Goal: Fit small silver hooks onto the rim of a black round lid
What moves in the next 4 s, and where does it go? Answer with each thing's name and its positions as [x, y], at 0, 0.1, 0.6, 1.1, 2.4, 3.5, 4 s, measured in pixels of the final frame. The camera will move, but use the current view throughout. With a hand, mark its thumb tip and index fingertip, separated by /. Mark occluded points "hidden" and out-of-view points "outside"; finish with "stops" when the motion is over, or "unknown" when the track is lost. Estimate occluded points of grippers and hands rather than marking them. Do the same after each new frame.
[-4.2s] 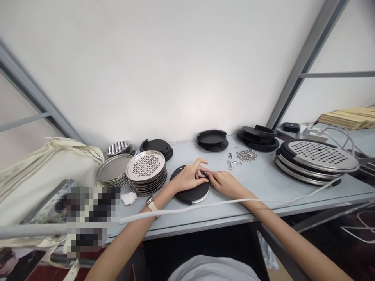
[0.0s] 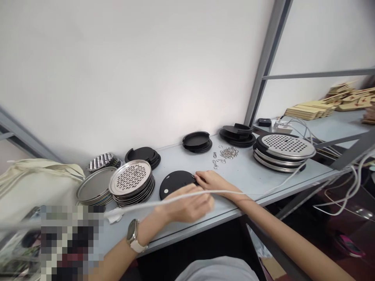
left hand: [207, 209]/[205, 209] [202, 200]/[199, 201] [193, 183]/[190, 180] [193, 182]/[190, 182] [194, 185]/[194, 182] stops

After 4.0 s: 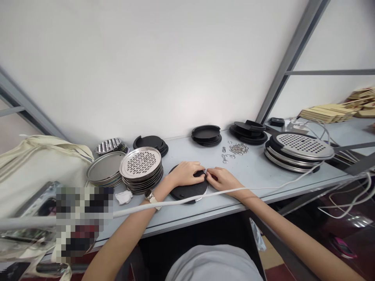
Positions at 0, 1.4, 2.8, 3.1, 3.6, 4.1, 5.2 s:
black round lid with metal rim: [188, 183] [189, 183] [190, 184] [189, 184] [190, 185] [191, 184] [192, 191]
left hand: [204, 176]/[205, 174] [205, 176]/[204, 176] [205, 176]/[205, 176] [205, 176]/[203, 176] [205, 176]/[202, 178] [206, 177]/[203, 178] [208, 183]/[210, 168]

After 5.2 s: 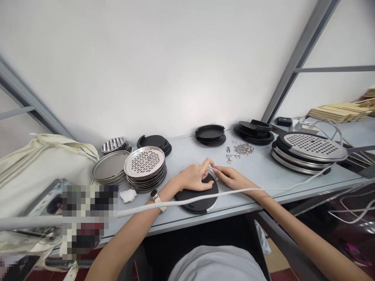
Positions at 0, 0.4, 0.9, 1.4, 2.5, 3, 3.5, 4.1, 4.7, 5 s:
black round lid with metal rim: [196, 191] [195, 188] [195, 189] [195, 189] [196, 188] [193, 181] stops
left hand: [212, 184]/[215, 169] [212, 179]/[212, 171] [212, 178]/[209, 175] [212, 178]/[211, 176] [212, 179]/[210, 175] [210, 175]/[210, 174] [206, 176]/[212, 167] [208, 178]/[214, 168] [211, 178]/[212, 168] [211, 177]/[211, 174]
right hand: [214, 171]/[212, 178] [213, 173]/[211, 180] [213, 174]/[217, 182] [214, 175]/[217, 182] [216, 180]/[222, 183] [214, 178]/[222, 182] [213, 174]/[219, 181] [213, 175]/[217, 182] [214, 177]/[222, 182] [215, 178]/[223, 182]

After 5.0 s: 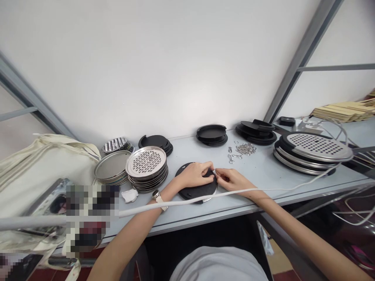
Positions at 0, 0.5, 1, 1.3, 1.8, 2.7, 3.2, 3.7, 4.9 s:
left hand: [213, 178]/[212, 174] [213, 177]/[212, 174] [213, 177]/[212, 174] [213, 178]/[211, 175] [213, 177]/[211, 174] [213, 178]/[213, 175] [213, 178]/[214, 175] [214, 179]/[214, 176] [210, 177]/[214, 165]
right hand: [217, 178]/[224, 182] [216, 176]/[223, 182] [215, 174]/[217, 180] [216, 177]/[222, 182] [215, 175]/[217, 180] [216, 176]/[220, 182] [215, 176]/[217, 181] [217, 177]/[223, 182] [215, 172]/[221, 180]

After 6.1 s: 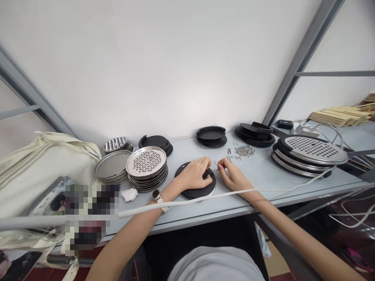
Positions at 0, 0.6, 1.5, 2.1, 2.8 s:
left hand: [209, 176]/[211, 169] [212, 177]/[213, 167] [214, 176]/[219, 170] [214, 176]/[222, 171] [213, 175]/[218, 172]
right hand: [219, 166]/[219, 169] [217, 169]/[217, 173] [216, 171]/[214, 175] [217, 172]/[214, 176] [216, 171]/[210, 171]

